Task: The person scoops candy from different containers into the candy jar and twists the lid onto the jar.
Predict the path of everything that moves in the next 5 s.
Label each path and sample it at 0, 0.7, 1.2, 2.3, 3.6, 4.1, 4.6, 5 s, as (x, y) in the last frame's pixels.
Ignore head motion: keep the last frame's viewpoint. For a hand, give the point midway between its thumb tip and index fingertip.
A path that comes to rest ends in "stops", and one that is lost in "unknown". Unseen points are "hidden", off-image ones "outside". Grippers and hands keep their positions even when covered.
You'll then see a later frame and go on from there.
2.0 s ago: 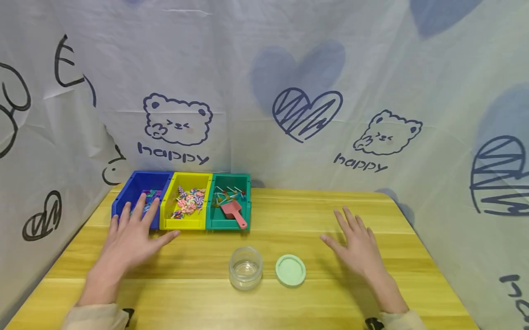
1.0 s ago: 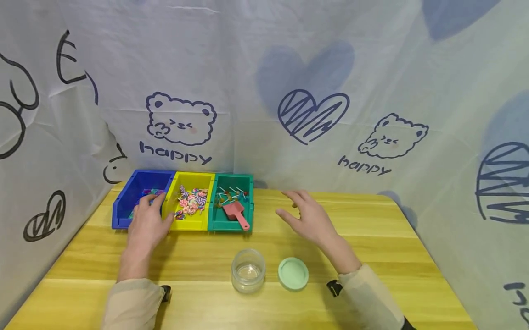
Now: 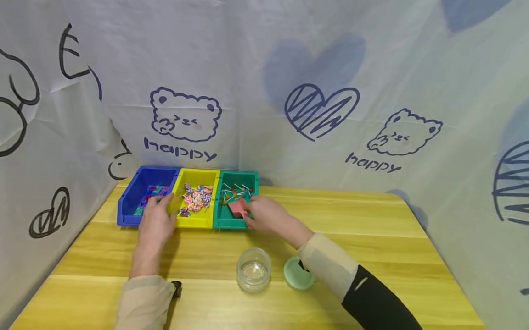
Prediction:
pink plastic scoop: (238, 208) (237, 208) (234, 208) (239, 194) (245, 189) (245, 186) (242, 187) (238, 187)
right hand: (247, 215) (248, 218) (247, 210) (241, 189) (250, 182) (249, 178) (247, 179) (244, 179)

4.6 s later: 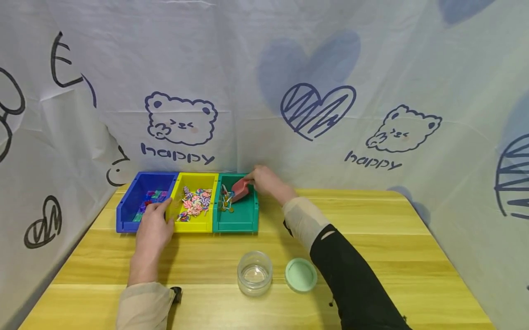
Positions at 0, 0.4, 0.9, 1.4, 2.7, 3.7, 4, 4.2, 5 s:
pink plastic scoop: (241, 189) (237, 189) (235, 189) (234, 196) (235, 209) (235, 211) (234, 211) (235, 211) (237, 206)
bunch of small round lollipops: (227, 199) (227, 198) (226, 198) (227, 204) (227, 214) (227, 214) (228, 212) (227, 213) (229, 209)
right hand: (246, 181) (242, 181) (241, 180) (239, 186) (241, 200) (240, 204) (241, 204) (241, 204) (246, 201)

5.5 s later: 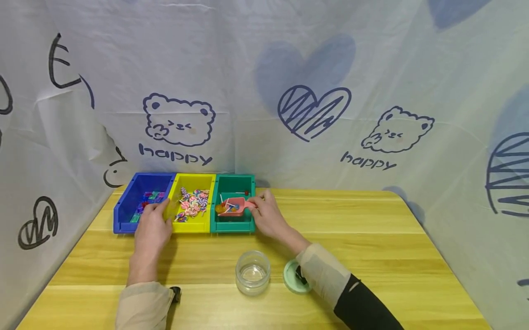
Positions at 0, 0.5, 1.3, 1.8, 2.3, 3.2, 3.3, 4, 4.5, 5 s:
pink plastic scoop: (236, 205) (233, 208) (237, 207) (240, 205) (245, 199) (263, 210) (265, 213) (268, 244) (268, 256) (268, 257)
bunch of small round lollipops: (227, 208) (225, 212) (228, 209) (232, 204) (238, 198) (254, 211) (256, 214) (260, 249) (261, 262) (260, 264)
left hand: (172, 206) (172, 206) (173, 206) (173, 207) (173, 206) (208, 201) (217, 208) (248, 260) (248, 263) (248, 264)
right hand: (247, 201) (244, 203) (248, 204) (253, 202) (259, 198) (276, 207) (278, 209) (283, 237) (281, 246) (280, 247)

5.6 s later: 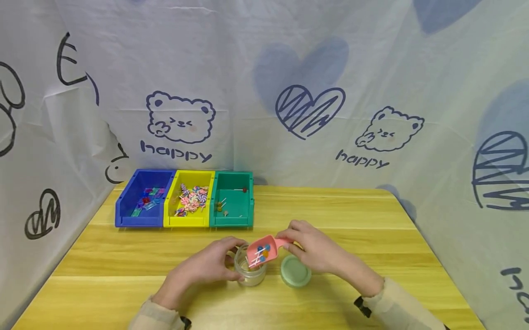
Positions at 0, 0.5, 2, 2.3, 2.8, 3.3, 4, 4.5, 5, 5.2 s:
pink plastic scoop: (265, 249) (263, 250) (248, 212) (239, 204) (235, 206) (238, 209) (241, 213) (238, 211) (237, 209) (232, 208)
left hand: (247, 257) (246, 256) (243, 250) (239, 238) (230, 217) (235, 213) (240, 215) (239, 217) (232, 216) (228, 216)
right hand: (277, 239) (273, 240) (263, 213) (253, 206) (246, 207) (242, 214) (250, 215) (250, 199) (247, 193) (246, 194)

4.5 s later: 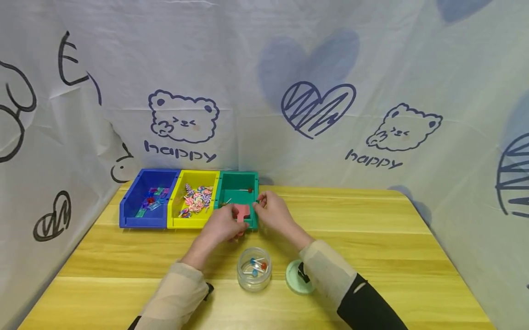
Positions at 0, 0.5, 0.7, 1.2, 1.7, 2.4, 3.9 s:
pink plastic scoop: (242, 213) (241, 211) (237, 210) (231, 206) (208, 193) (190, 205) (188, 210)
left hand: (243, 219) (236, 218) (232, 218) (225, 215) (202, 205) (182, 205) (187, 198)

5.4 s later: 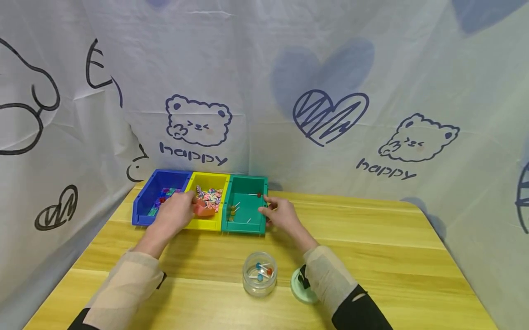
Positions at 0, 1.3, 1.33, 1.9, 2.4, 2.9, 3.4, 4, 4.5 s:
pink plastic scoop: (203, 210) (211, 206) (211, 206) (212, 205) (212, 203) (213, 201) stops
left hand: (197, 202) (204, 200) (205, 201) (207, 205) (206, 203) stops

